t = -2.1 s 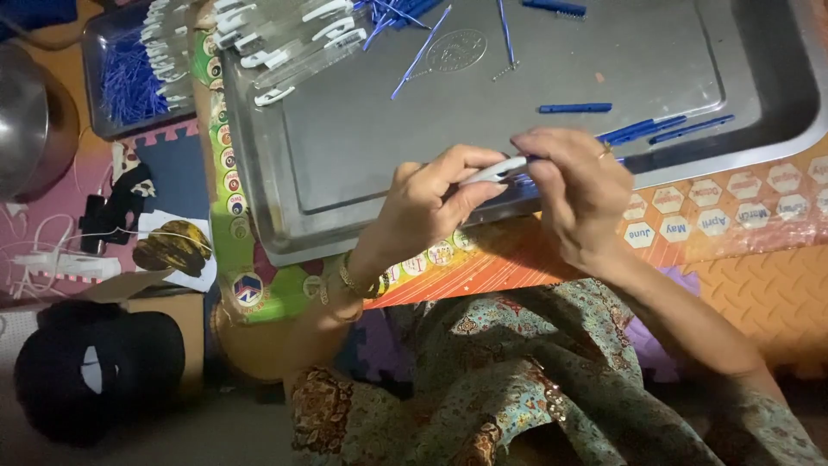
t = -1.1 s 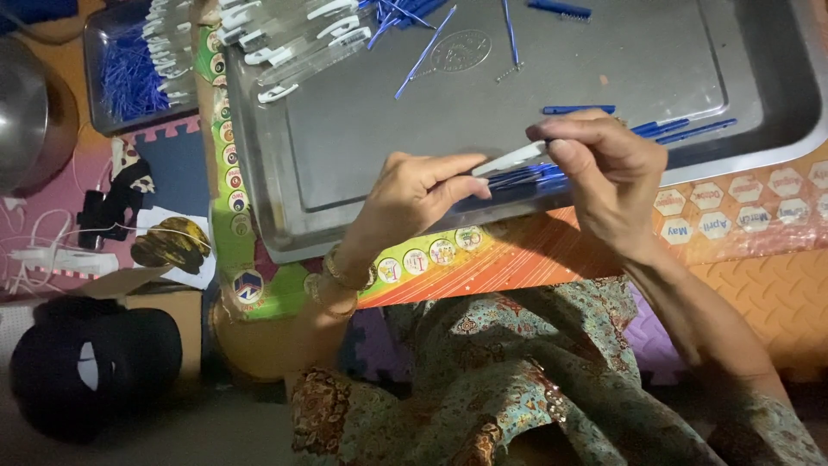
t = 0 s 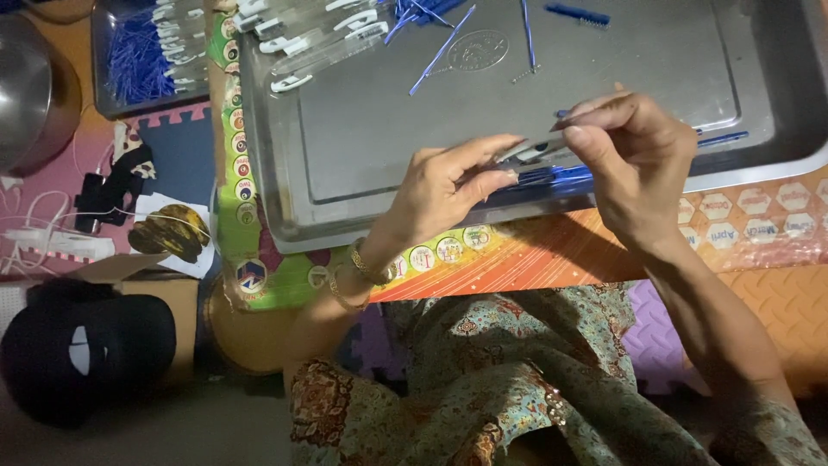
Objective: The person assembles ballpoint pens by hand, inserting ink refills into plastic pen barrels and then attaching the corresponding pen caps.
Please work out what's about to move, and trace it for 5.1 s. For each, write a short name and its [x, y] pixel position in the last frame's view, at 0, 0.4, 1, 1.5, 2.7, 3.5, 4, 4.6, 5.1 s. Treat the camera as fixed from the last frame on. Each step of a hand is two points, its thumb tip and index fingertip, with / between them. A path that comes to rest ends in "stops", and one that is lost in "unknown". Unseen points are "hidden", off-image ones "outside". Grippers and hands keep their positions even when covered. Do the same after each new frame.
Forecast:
clear pen barrel with white clip: [507, 157] [512, 156] [291, 99] hidden hidden hidden hidden hidden hidden
thin blue ink refill: [442, 49] [442, 49] [442, 49] [442, 49] hidden [651, 99] [628, 119] [702, 108] [750, 111]
small metal spring: [523, 76] [523, 76] hidden hidden hidden [508, 137] [516, 143] [607, 123] [676, 121]
left hand: [505, 181]/[516, 143] [507, 183]/[522, 142] [289, 130]/[317, 150] [157, 211]/[157, 198] [481, 142]/[490, 113] [497, 148]/[504, 135] [503, 154]/[511, 140] [529, 116]/[542, 93] [350, 64]/[360, 53]
right hand: [570, 129]/[578, 129] [577, 129]/[565, 121] [655, 111]/[661, 64] [579, 152]/[579, 132] [493, 151]/[493, 120] [624, 98]/[660, 81] [606, 117]/[640, 106] [678, 92]/[686, 98] [765, 102]/[768, 96]

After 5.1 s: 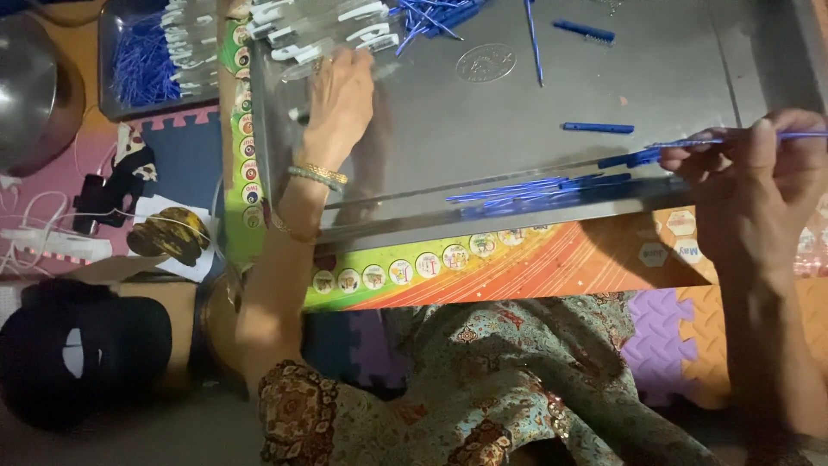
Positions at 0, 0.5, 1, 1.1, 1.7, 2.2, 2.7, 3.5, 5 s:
clear pen barrel with white clip: [330, 65] [419, 97] [452, 120] [461, 126] [498, 147] [496, 122] [489, 120] [491, 143] [492, 148]
blue pen plunger cap: [598, 127] [598, 127] [598, 127] [598, 127] hidden hidden [576, 129] [600, 115] [557, 128]
thin blue ink refill: [744, 138] [648, 164] [644, 174] [627, 170] [624, 125] [511, 92] hidden hidden hidden
small metal spring: [673, 144] [551, 157] [547, 156] [540, 156] hidden hidden hidden hidden hidden
left hand: [355, 78]/[364, 68] [379, 78]/[379, 52] [411, 106]/[411, 85] [420, 110]/[421, 93] [514, 154]/[518, 129] [515, 139]/[515, 92] [505, 139]/[508, 100] [510, 158]/[519, 128] [513, 163]/[517, 131]
right hand: [758, 129]/[761, 123] [625, 152]/[641, 152] [621, 161]/[642, 163] [603, 164]/[622, 162] [530, 142]/[560, 122] [580, 130]/[584, 90] [571, 143]/[563, 126] [618, 116]/[619, 102] [559, 127]/[575, 123]

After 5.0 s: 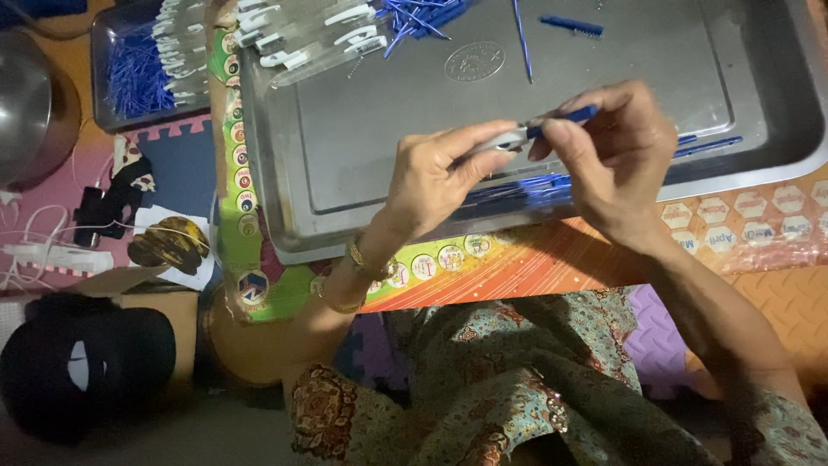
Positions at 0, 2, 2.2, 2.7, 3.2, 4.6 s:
thin blue ink refill: hidden hidden hidden [611, 45] [597, 121] [628, 145]
small metal spring: hidden hidden hidden [420, 89] [495, 146] [526, 142]
left hand: [507, 161]/[510, 128] [158, 180]/[136, 162] [277, 109]/[282, 91] [412, 96]/[414, 88] [483, 158]/[498, 138] [450, 159]/[456, 145]
right hand: [551, 123]/[567, 118] [477, 16]/[477, 29] [510, 57]/[518, 62] [536, 88]/[539, 87] [518, 151]/[521, 143] [545, 146]/[567, 137]

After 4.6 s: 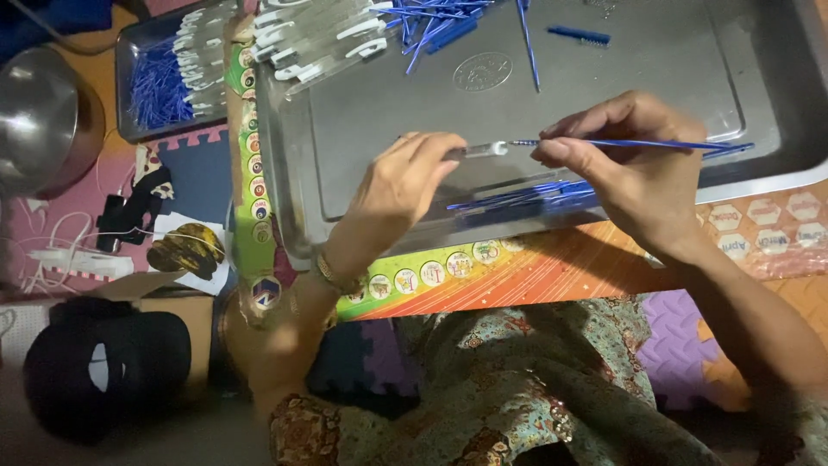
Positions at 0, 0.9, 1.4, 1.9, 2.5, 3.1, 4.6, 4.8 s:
clear pen barrel with white clip: [463, 153] [477, 123] [477, 117] [480, 141] [490, 160] [495, 170] [503, 161] [510, 158]
blue pen plunger cap: [578, 35] [572, 34] [573, 55] [520, 154] [576, 134] [568, 153] [545, 151] [553, 135]
left hand: [454, 160]/[459, 147] [481, 135]/[483, 110] [472, 136]/[482, 107] [502, 155]/[500, 147] [502, 174]/[521, 134] [507, 190]/[524, 152] [513, 174]/[528, 143] [512, 172]/[526, 139]
right hand: [545, 146]/[568, 137] [571, 43]/[572, 18] [579, 72]/[575, 66] [529, 171]/[524, 148] [598, 125]/[599, 117] [572, 147]/[577, 147] [542, 154]/[546, 144] [563, 130]/[562, 125]

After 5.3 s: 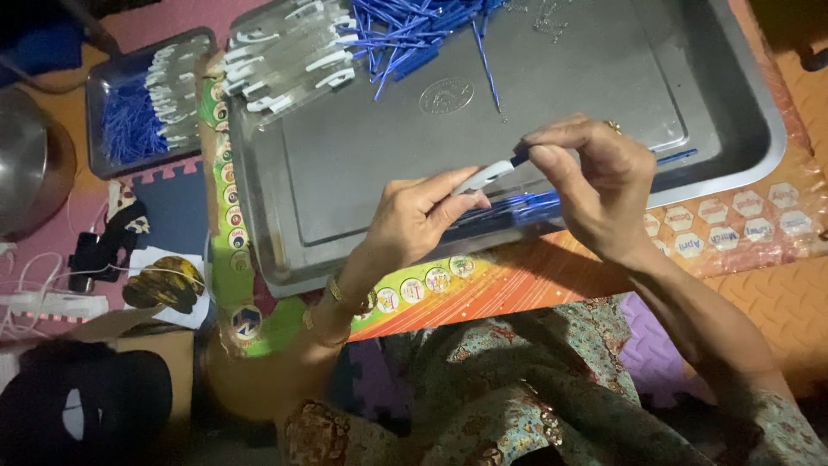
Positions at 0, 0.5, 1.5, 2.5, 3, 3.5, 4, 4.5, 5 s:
blue pen plunger cap: [520, 158] [510, 168] [500, 158] [529, 156] [527, 162] [524, 165] [518, 169] stops
right hand: [528, 151]/[523, 144] [514, 168]/[505, 160] [505, 165]/[502, 155] [551, 158]/[551, 129] [533, 157]/[544, 151] [521, 160]/[543, 163] [510, 189]/[502, 157] [516, 175]/[509, 164] [525, 162]/[530, 164]

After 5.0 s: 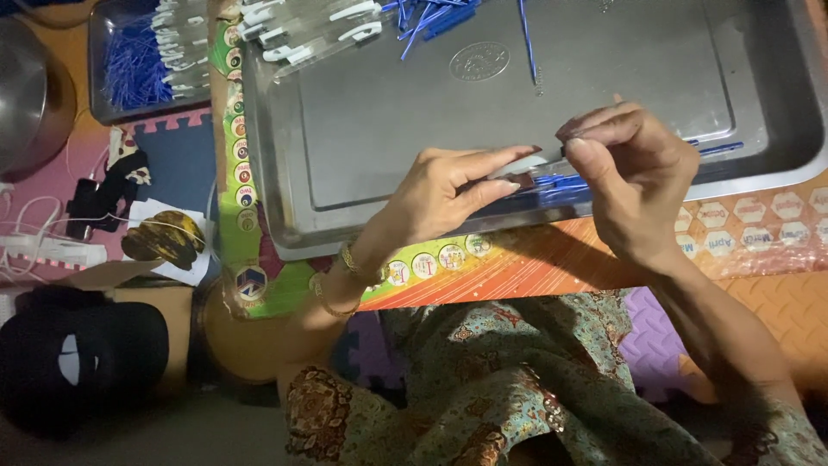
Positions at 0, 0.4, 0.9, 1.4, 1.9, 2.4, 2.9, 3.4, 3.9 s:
clear pen barrel with white clip: [505, 168] [510, 168] [516, 158] [504, 157] [502, 172] [484, 164] [493, 173] [487, 174] [501, 181]
blue pen plunger cap: [563, 151] [565, 153] [561, 136] [552, 127] [548, 150] [634, 103] [581, 134] [570, 143] [570, 163]
left hand: [510, 189]/[527, 149] [510, 191]/[530, 163] [505, 169]/[530, 149] [500, 164]/[524, 149] [502, 175]/[526, 177] [485, 171]/[505, 185] [493, 181]/[530, 145] [489, 180]/[523, 153] [511, 196]/[532, 159]
right hand: [573, 143]/[577, 145] [571, 153]/[566, 142] [566, 153]/[573, 134] [569, 144]/[562, 115] [557, 150]/[557, 138] [697, 71]/[694, 86] [632, 109]/[629, 108] [588, 143]/[595, 112] [574, 159]/[586, 140]

